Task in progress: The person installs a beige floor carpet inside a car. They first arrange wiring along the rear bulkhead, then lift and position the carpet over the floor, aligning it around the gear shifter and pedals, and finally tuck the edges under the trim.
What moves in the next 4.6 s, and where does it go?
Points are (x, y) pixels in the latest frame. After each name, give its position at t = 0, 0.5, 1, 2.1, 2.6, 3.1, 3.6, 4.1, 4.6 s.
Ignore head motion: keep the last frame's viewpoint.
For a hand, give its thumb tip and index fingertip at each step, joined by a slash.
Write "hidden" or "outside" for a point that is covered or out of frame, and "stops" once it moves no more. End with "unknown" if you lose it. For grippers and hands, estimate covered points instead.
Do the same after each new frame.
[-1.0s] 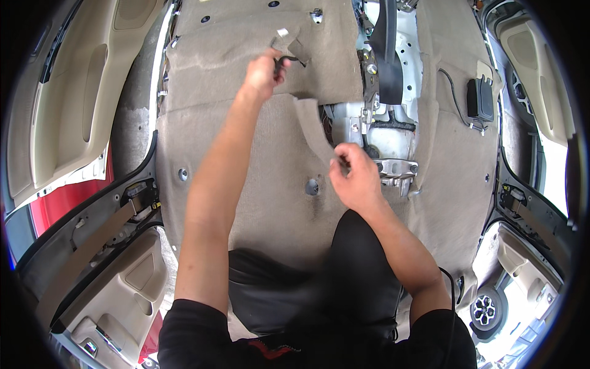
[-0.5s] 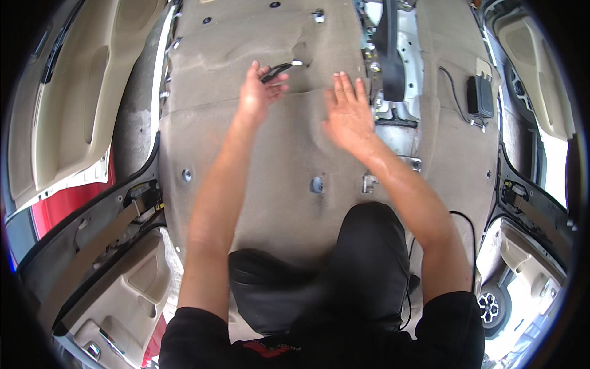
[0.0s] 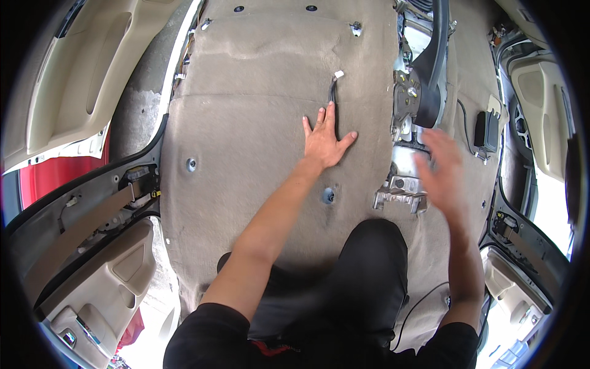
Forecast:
beige car floor carpet: (286, 166) (289, 192) (289, 192) (289, 192) (272, 192) (271, 199) (273, 204) (267, 207) (273, 204)
black wiring harness with clip: hidden hidden hidden hidden (190, 220) (190, 220) (189, 214) (184, 218) (190, 207)
left hand: (355, 135)/(328, 104) (256, 211)/(229, 184) (237, 318)/(218, 318) (233, 317)/(215, 320) (232, 324)/(217, 326) (180, 298)/(176, 299) (188, 231)/(173, 221) (182, 232)/(177, 227) (188, 226)/(173, 217)
right hand: (418, 158)/(427, 135) (523, 204)/(526, 204) (423, 284)/(422, 286) (170, 251)/(168, 241) (186, 227)/(182, 228) (190, 227)/(185, 230) (196, 227)/(184, 232) (190, 235)/(175, 229) (195, 231)/(182, 230)

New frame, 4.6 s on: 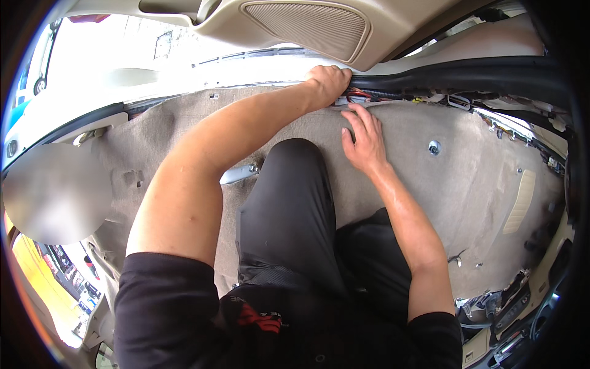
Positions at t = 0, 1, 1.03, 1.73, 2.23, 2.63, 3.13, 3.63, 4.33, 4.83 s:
black wiring harness with clip: (348, 94) (339, 90) (338, 89) (337, 84) (332, 82) (329, 85) (326, 87) (331, 83) stops
left hand: (330, 100)/(337, 72) (322, 97)/(329, 82) (322, 97)/(330, 82) (324, 93)/(340, 75) (327, 94)/(334, 74) (324, 93)/(325, 79) stops
right hand: (344, 131)/(345, 111) (313, 139)/(332, 102) (313, 139)/(333, 102) (307, 132)/(326, 96) (301, 127)/(321, 92) (316, 132)/(327, 100) (329, 97)/(343, 95) (329, 100)/(342, 94) (335, 99)/(345, 98) (328, 97)/(343, 97)

